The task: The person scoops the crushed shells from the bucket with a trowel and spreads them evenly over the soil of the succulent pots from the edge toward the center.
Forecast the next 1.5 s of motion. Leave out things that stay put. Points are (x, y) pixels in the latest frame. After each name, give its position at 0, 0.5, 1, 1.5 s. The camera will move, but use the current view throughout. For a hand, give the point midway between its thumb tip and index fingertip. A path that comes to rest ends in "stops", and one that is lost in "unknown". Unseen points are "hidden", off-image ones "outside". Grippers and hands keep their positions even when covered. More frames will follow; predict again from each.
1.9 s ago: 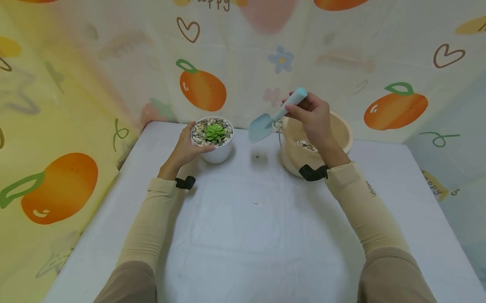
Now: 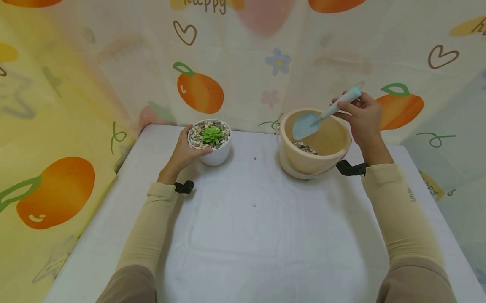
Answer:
light blue trowel: (325, 115) (319, 122) (314, 128) (316, 134)
right hand: (334, 99) (325, 108) (316, 117) (320, 123)

